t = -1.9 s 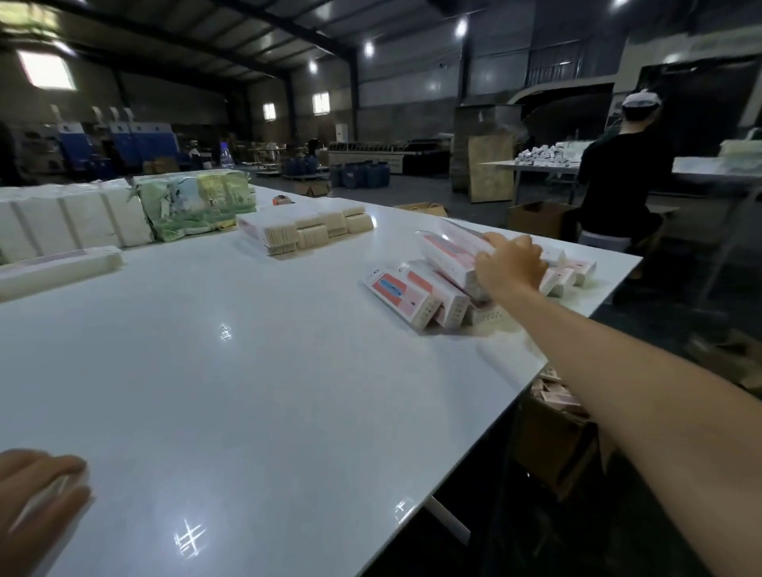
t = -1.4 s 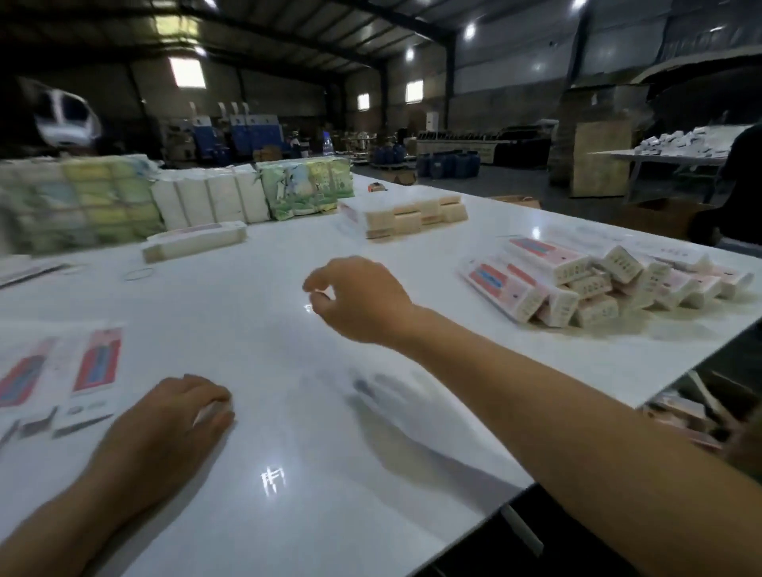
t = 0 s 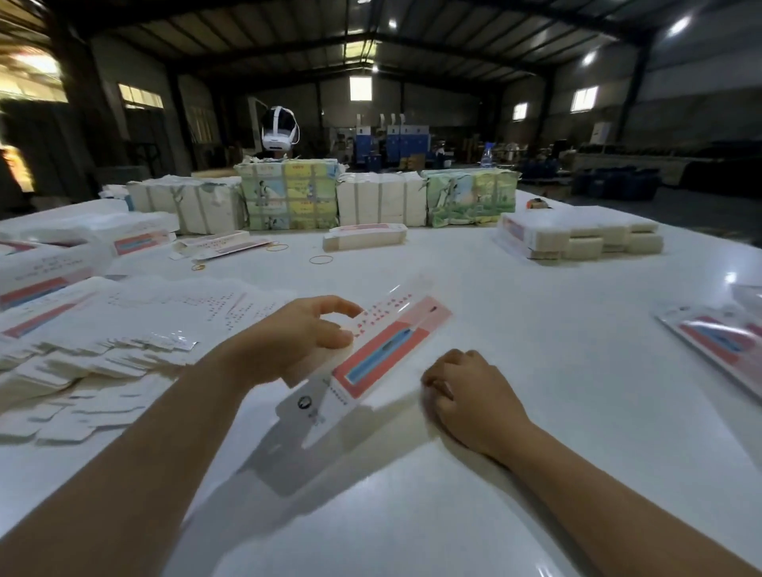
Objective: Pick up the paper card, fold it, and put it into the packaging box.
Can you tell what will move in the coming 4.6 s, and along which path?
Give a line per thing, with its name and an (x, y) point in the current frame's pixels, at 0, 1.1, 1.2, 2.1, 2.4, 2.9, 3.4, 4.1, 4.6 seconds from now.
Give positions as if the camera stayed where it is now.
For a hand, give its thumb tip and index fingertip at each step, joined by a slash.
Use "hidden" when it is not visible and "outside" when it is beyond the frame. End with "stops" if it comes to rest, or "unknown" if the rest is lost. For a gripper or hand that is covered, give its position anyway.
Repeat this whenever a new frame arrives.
white and pink toothbrush box: (369, 355) (380, 382) (378, 384) (372, 359) (383, 379) (386, 376) (388, 388) (376, 376) (375, 378)
left hand: (352, 337)/(364, 313) (416, 420)/(393, 337) (418, 428)/(394, 343) (407, 389)/(380, 338) (425, 416)/(407, 356) (427, 407)/(404, 348) (431, 411)/(402, 354) (405, 409)/(384, 341) (399, 399)/(388, 335)
right hand: (432, 382)/(419, 377) (428, 377)/(410, 358) (428, 385)/(411, 366) (461, 348)/(457, 324) (464, 355)/(431, 345) (447, 350)/(457, 308) (448, 355)/(432, 340) (450, 352)/(440, 329) (463, 365)/(444, 329)

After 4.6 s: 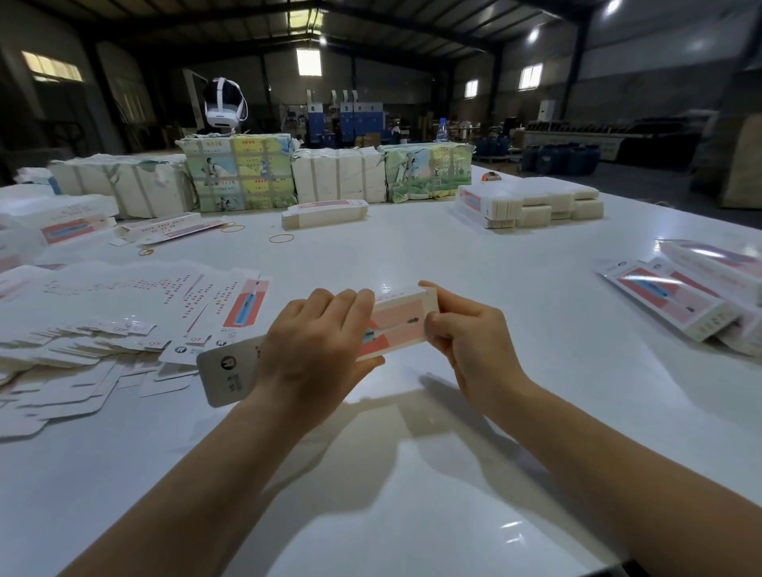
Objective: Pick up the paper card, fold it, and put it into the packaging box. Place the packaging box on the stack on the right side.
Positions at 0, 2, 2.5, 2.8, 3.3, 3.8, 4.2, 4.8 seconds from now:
white and pink toothbrush box: (345, 339) (356, 342) outside outside (730, 232) stops
white and pink toothbrush box: (239, 308) (239, 308) (239, 308) (239, 308) (239, 308) (238, 309) (219, 304) (342, 341)
left hand: (370, 360)/(356, 298) (360, 382)/(356, 314) unknown
right hand: (429, 322)/(410, 289) (384, 367)/(373, 300) outside outside (389, 338)/(386, 341) (392, 338)/(380, 337) (393, 341)/(383, 338) (439, 285)/(420, 296)

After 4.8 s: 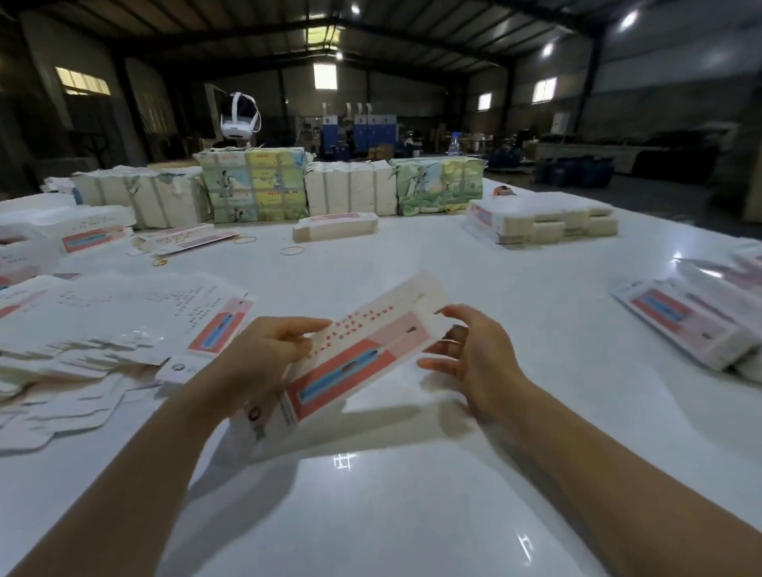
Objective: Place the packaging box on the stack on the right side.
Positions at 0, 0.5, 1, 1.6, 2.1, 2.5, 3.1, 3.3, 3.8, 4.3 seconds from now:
white and pink toothbrush box: (345, 363) (349, 355) (348, 362) (339, 339) (349, 351) (345, 349) (342, 358) (339, 356) (342, 353) (349, 358)
left hand: (315, 338)/(337, 324) (401, 385)/(361, 292) (388, 396)/(365, 333) (372, 369)/(341, 329) (383, 383)/(360, 333) (381, 372)/(351, 322) (383, 377)/(346, 332) (377, 376)/(340, 330) (377, 378)/(342, 324) (382, 390)/(338, 349)
right hand: (445, 308)/(425, 319) (418, 313)/(394, 314) (411, 357)/(386, 347) (431, 312)/(430, 300) (424, 338)/(405, 311) (406, 332)/(417, 280) (395, 336)/(391, 303) (412, 314)/(389, 314) (420, 312)/(394, 304) (411, 331)/(391, 319)

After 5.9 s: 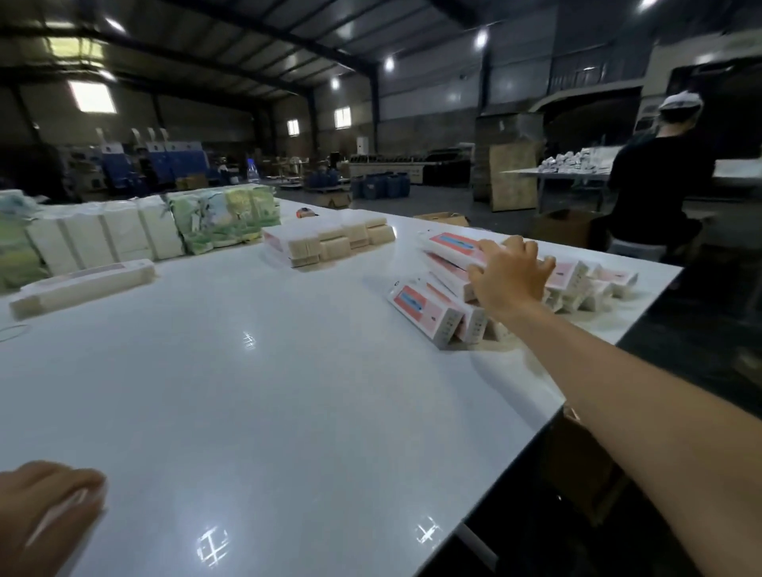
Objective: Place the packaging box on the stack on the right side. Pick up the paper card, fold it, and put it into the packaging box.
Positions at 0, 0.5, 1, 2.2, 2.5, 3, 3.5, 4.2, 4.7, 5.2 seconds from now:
white and pink toothbrush box: (467, 250) (444, 250) stops
white and pink toothbrush box: outside outside outside (89, 495) (90, 475) (64, 483) (64, 487) (44, 455) (26, 477) (15, 478)
right hand: (475, 261)/(483, 247) (231, 293)/(226, 293) (107, 462)/(102, 466) (148, 409)/(122, 417) (126, 412)/(116, 416) (82, 459)/(65, 425) (120, 465)/(67, 474) (118, 404)/(97, 381) (53, 442)/(21, 431) (39, 447)/(31, 366)

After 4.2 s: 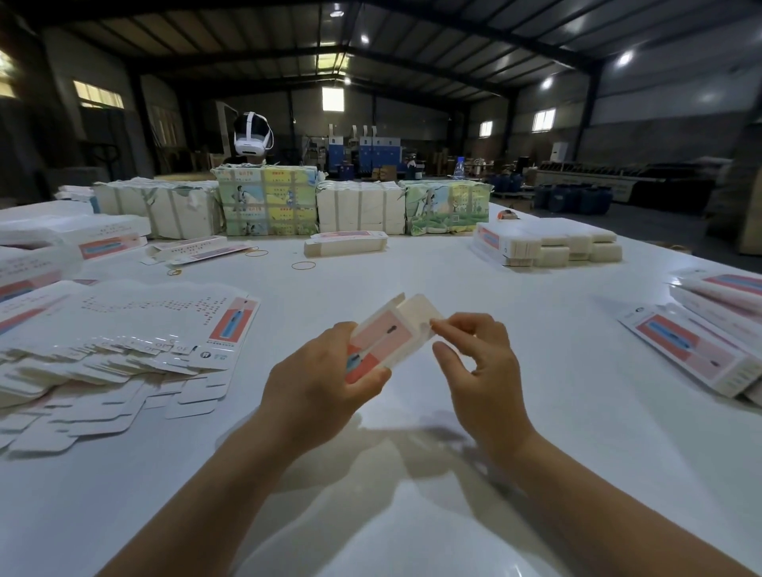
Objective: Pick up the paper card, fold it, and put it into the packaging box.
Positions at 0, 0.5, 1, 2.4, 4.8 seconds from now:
white and pink toothbrush box: (355, 357) (349, 367) (348, 365) (345, 362) (637, 274)
left hand: (386, 359)/(369, 331) (401, 380)/(371, 326) (404, 377)/(373, 327) (397, 379)/(362, 327) unknown
right hand: (439, 340)/(429, 318) (419, 351)/(401, 335) (420, 350)/(431, 295) (421, 337)/(410, 313) (682, 308)/(686, 274)

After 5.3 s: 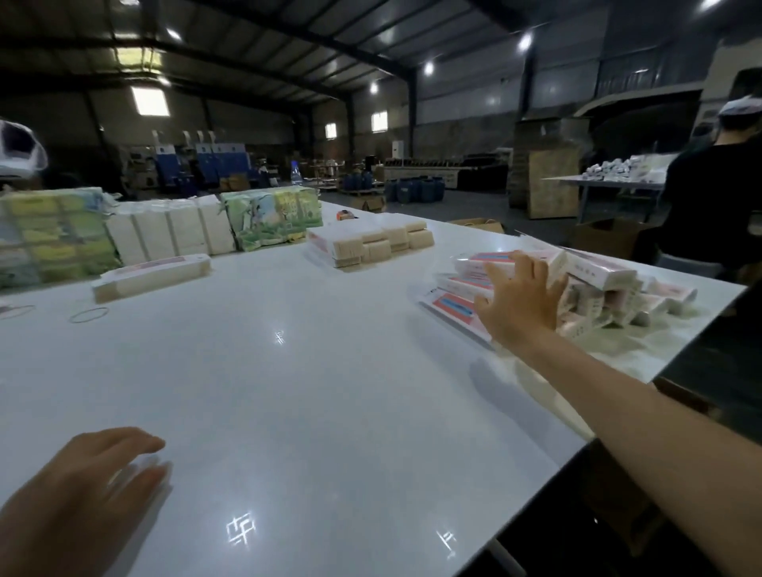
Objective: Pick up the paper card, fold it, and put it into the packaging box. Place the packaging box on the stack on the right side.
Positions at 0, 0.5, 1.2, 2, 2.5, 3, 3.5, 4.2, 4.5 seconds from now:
white and pink toothbrush box: outside outside outside (48, 472) outside outside outside outside outside
left hand: (150, 478)/(157, 458) (139, 461)/(153, 463) outside (82, 446)/(107, 428) (57, 437)/(92, 433) (164, 488)/(120, 386) (167, 509)/(125, 431) (110, 461)/(72, 418) (121, 462)/(91, 400)
right hand: (481, 294)/(485, 267) (183, 437)/(186, 439) (188, 438)/(181, 438) (186, 437)/(181, 427) (184, 407)/(177, 410) (163, 418)/(142, 408) (150, 452)/(133, 437) (222, 357)/(205, 346) (195, 388)/(182, 348)

